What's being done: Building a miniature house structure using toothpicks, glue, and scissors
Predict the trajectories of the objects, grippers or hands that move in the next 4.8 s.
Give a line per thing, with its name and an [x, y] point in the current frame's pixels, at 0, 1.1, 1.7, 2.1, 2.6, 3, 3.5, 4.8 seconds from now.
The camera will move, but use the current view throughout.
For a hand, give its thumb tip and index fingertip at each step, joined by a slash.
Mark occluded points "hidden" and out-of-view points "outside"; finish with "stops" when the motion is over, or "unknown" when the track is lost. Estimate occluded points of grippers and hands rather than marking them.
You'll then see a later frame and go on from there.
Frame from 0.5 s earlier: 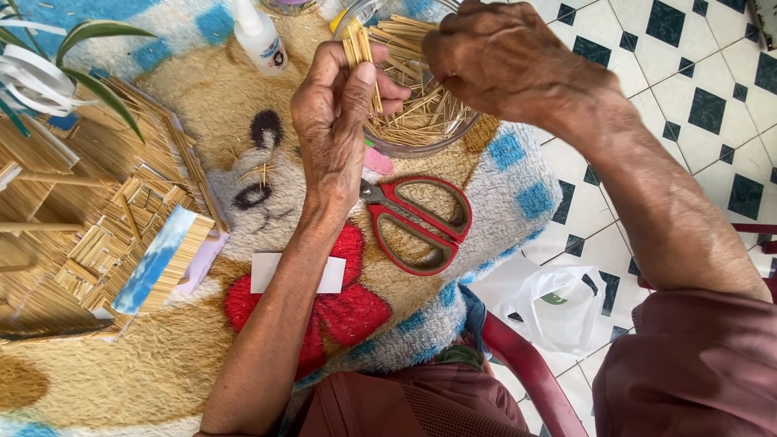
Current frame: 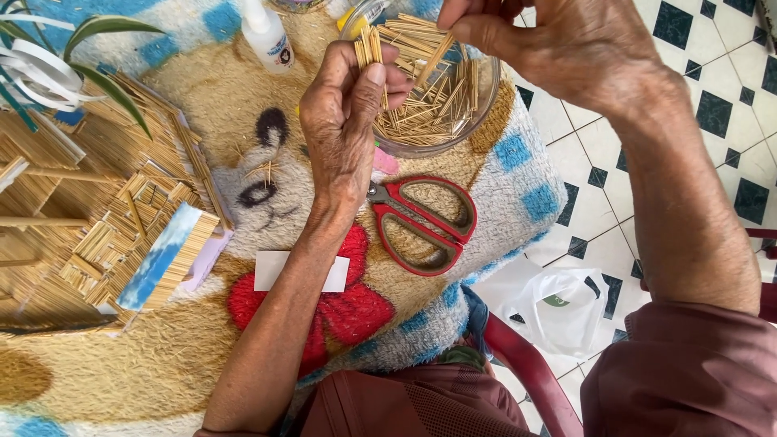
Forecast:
thick bundle of toothpicks: [370, 55] outside hidden hidden hidden hidden hidden hidden
left hand: [376, 66]/[391, 62] [389, 68]/[365, 12] [396, 69]/[400, 44] [391, 72]/[403, 55] [397, 78]/[409, 63] [400, 81]/[410, 65] stops
right hand: [452, 19]/[449, 25] outside [409, 1]/[417, 1] [461, 84]/[492, 60] [466, 113]/[474, 66] [476, 84]/[484, 77] [484, 51]/[484, 56] [480, 37]/[477, 53]

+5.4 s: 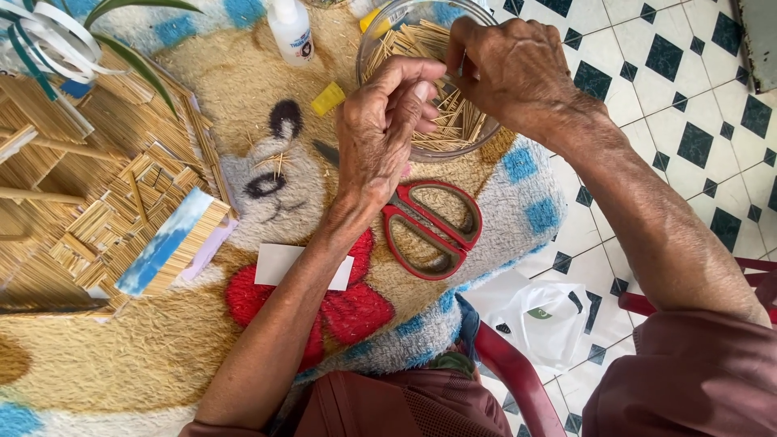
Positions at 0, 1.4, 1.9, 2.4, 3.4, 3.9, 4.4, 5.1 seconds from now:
small bunch of toothpicks: hidden [433, 62] [421, 59] [411, 54] hidden hidden hidden hidden
short glued toothpick piece: hidden [454, 130] [454, 130] [454, 130] [454, 130] [454, 130] [452, 81] [429, 59]
left hand: [422, 81]/[441, 73] [441, 90]/[434, 88] [434, 80]/[420, 81] [426, 75]/[412, 77] [404, 67]/[409, 50] [404, 68]/[411, 68] [410, 68]/[418, 58] [435, 78]/[422, 65]
right hand: [466, 65]/[459, 59] [425, 55]/[435, 37] [434, 70]/[436, 65] [474, 36]/[489, 42] unknown

